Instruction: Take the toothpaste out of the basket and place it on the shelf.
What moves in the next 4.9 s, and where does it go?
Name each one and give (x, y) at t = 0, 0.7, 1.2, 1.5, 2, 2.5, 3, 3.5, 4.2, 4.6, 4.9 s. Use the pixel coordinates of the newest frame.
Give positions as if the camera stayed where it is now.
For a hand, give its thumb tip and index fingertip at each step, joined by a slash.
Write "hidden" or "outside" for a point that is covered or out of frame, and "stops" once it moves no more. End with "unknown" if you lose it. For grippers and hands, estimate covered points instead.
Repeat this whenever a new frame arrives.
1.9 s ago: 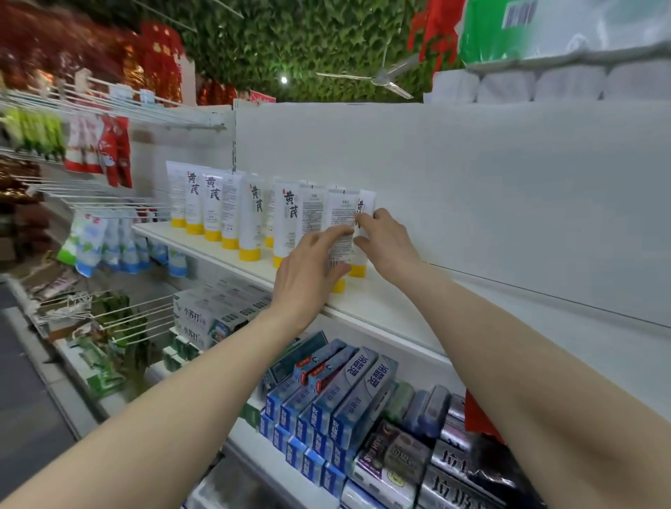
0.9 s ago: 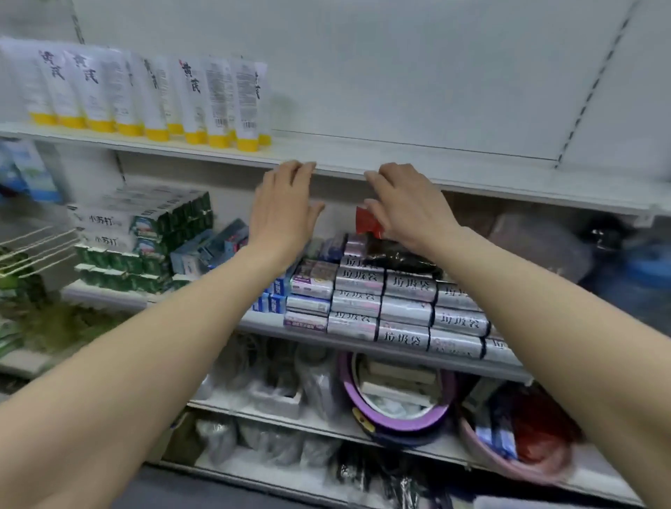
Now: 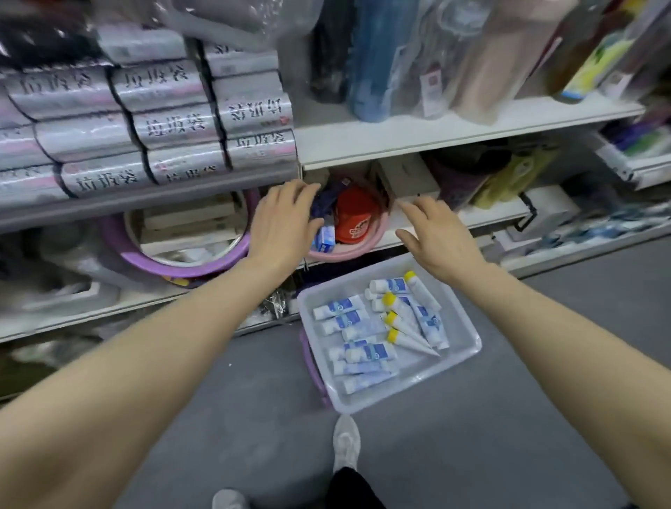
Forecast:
white tube with yellow cap: (402, 312) (402, 312) (408, 314) (400, 312) (352, 303) (181, 261) outside hidden hidden hidden hidden
white tube with yellow cap: (421, 292) (421, 292) (418, 287) (420, 294) (400, 304) (261, 243) outside hidden hidden hidden hidden
left hand: (318, 220)/(314, 185) (385, 314)/(392, 299) (384, 313)/(398, 303) (379, 315)/(397, 304) (334, 314)/(349, 307) (163, 301)/(194, 265) outside unknown
right hand: (400, 229)/(407, 206) (435, 308)/(431, 294) (426, 309)/(418, 297) (431, 314)/(421, 303) (420, 309)/(404, 298) (268, 230)/(264, 226) outside unknown

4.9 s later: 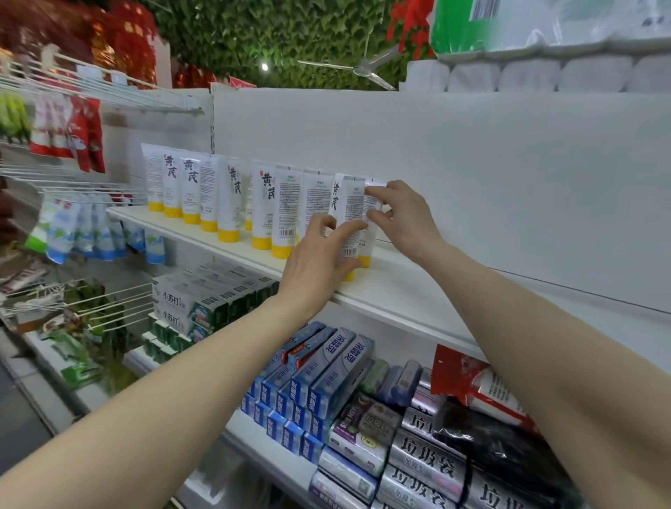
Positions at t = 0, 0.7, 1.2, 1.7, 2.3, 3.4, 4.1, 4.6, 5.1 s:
left hand: (361, 257)/(362, 222) (359, 352)/(354, 298) outside outside unknown
right hand: (371, 212)/(364, 192) (441, 338)/(435, 298) outside unknown

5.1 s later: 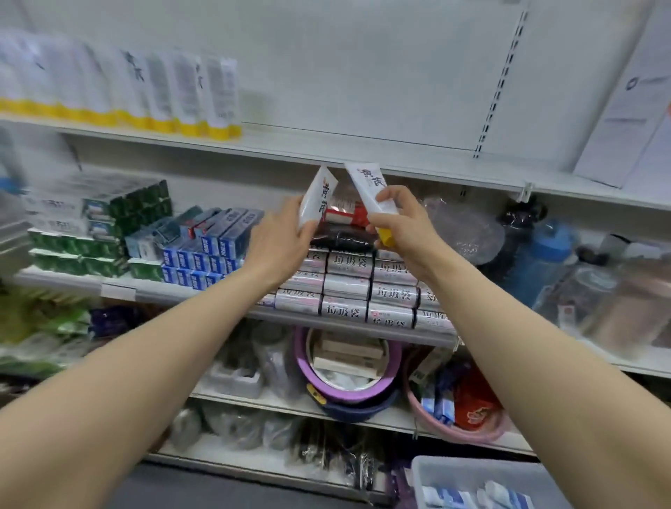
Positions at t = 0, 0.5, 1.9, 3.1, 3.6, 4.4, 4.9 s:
white tube with yellow cap: (316, 202) (262, 94) (254, 98) hidden hidden hidden hidden
white tube with yellow cap: (374, 199) (337, 95) (268, 103) hidden hidden hidden hidden
left hand: (316, 218)/(304, 199) (265, 112)/(243, 79) (268, 124)/(245, 95) (375, 285)/(369, 251) (474, 441)/(473, 405) outside outside
right hand: (369, 227)/(373, 204) (337, 104)/(325, 69) (266, 105)/(259, 92) (428, 314)/(427, 288) (544, 480)/(540, 449) outside outside

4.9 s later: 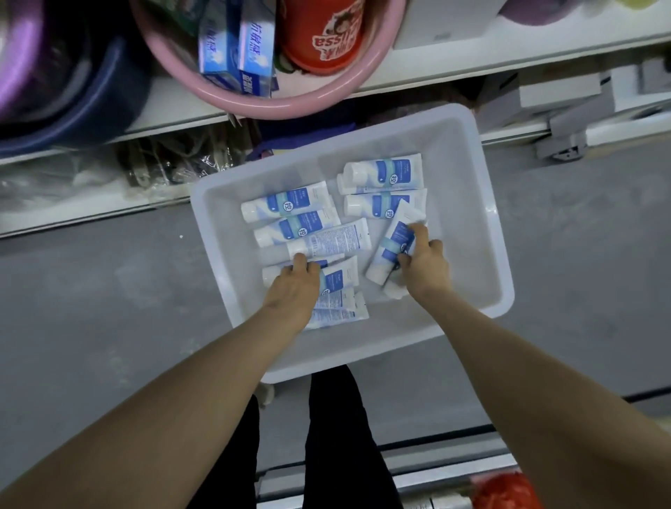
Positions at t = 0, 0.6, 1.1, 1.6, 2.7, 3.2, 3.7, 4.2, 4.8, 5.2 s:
blue and white toothpaste tube: (328, 280) (264, 264) hidden hidden hidden hidden hidden hidden hidden hidden
blue and white toothpaste tube: (395, 242) (351, 264) hidden hidden hidden hidden hidden hidden hidden hidden
left hand: (296, 299)/(307, 267) (247, 289)/(237, 274) unknown
right hand: (406, 254)/(410, 229) (349, 276)/(349, 252) unknown

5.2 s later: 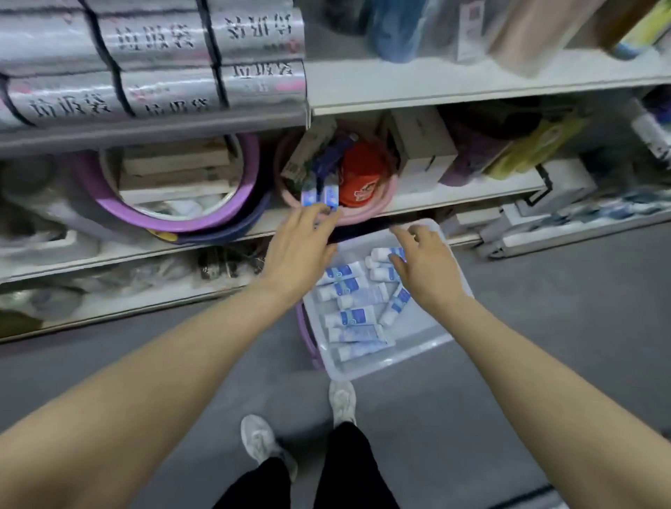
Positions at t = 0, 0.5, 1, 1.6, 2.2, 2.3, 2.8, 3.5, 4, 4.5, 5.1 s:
blue and white toothpaste tube: (350, 317) (350, 317) (350, 317) (355, 318) (347, 292) (331, 275) (167, 165) hidden hidden hidden hidden
blue and white toothpaste tube: (396, 304) (396, 304) (399, 300) (399, 306) (392, 290) (386, 283) (267, 185) hidden hidden hidden hidden
left hand: (332, 250)/(335, 213) (351, 320)/(352, 297) (339, 338)/(351, 315) (340, 329)/(355, 308) (321, 314)/(347, 290) (310, 304)/(337, 281) (155, 198)/(194, 175) unknown
right hand: (394, 257)/(397, 232) (414, 304)/(411, 286) (393, 297)/(394, 294) (398, 305)/(393, 298) (390, 293)/(386, 278) (386, 284)/(380, 270) (273, 175)/(258, 151) unknown

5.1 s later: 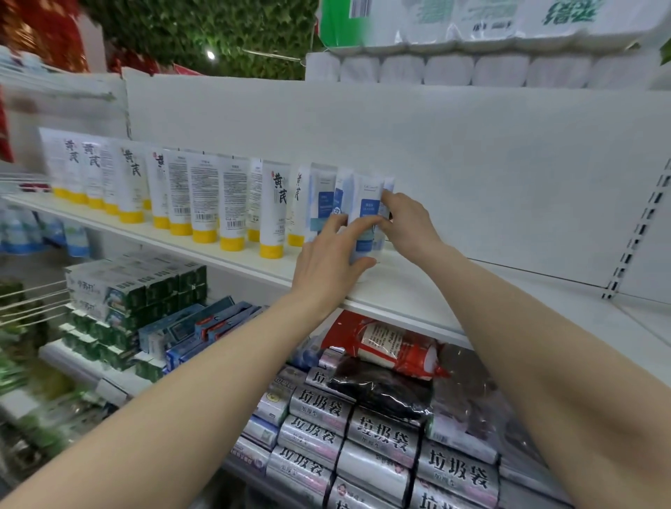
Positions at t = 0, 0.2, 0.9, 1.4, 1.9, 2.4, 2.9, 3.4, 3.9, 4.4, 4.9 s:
blue and white toothpaste tube: (366, 216) (366, 215) (359, 231) stops
blue and white toothpaste tube: (385, 214) (385, 214) (377, 227) stops
blue and white toothpaste tube: outside outside outside outside outside outside outside outside outside outside (402, 464)
left hand: (372, 255)/(377, 212) (373, 257)/(377, 213) (374, 342)/(389, 288) outside outside outside outside outside outside outside outside/(416, 472)
right hand: (375, 214)/(371, 200) (379, 218)/(378, 191) (449, 342)/(448, 292) outside outside outside outside outside outside outside (559, 506)/(542, 492)

